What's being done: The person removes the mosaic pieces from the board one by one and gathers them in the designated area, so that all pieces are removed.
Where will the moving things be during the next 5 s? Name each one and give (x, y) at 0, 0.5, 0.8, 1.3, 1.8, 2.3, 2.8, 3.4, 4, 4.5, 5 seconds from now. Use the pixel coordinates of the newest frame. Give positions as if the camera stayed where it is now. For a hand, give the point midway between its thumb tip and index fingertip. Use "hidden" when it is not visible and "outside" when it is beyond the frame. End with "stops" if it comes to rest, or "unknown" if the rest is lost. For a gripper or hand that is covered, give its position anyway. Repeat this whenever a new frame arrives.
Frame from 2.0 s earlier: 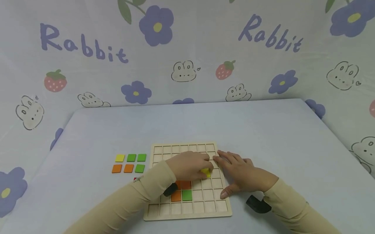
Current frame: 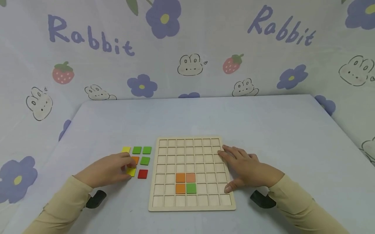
orange square tile: (180, 177) (180, 177) (180, 177) (182, 178) (180, 176) (146, 168) (118, 173) stops
left hand: (141, 168) (171, 167) (189, 171) (189, 173) (187, 174) (155, 164) (130, 169) (131, 171) (175, 176) (187, 183) (188, 184)

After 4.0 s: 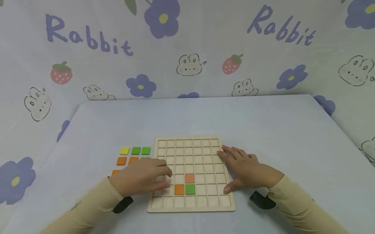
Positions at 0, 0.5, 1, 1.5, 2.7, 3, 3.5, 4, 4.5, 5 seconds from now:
orange square tile: (179, 190) (180, 189) (179, 190) (169, 191) (138, 189) hidden hidden hidden hidden (137, 189)
salmon pink square tile: (189, 178) (189, 178) (189, 178) (189, 178) (189, 178) (189, 178) (191, 178) (192, 179) (186, 178) (136, 184)
left hand: (174, 176) (186, 184) (187, 185) (177, 187) (147, 184) (171, 176) (196, 174) (196, 175) (193, 174) (150, 179)

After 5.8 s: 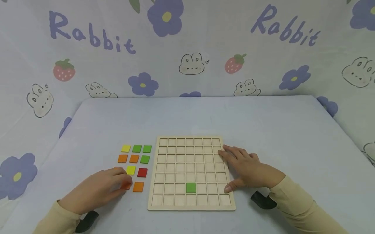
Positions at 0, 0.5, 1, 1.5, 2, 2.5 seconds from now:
green square tile: (191, 188) (191, 188) (191, 188) (192, 189) (178, 187) (117, 185)
left hand: (139, 183) (172, 178) (198, 184) (195, 183) (185, 183) (131, 182)

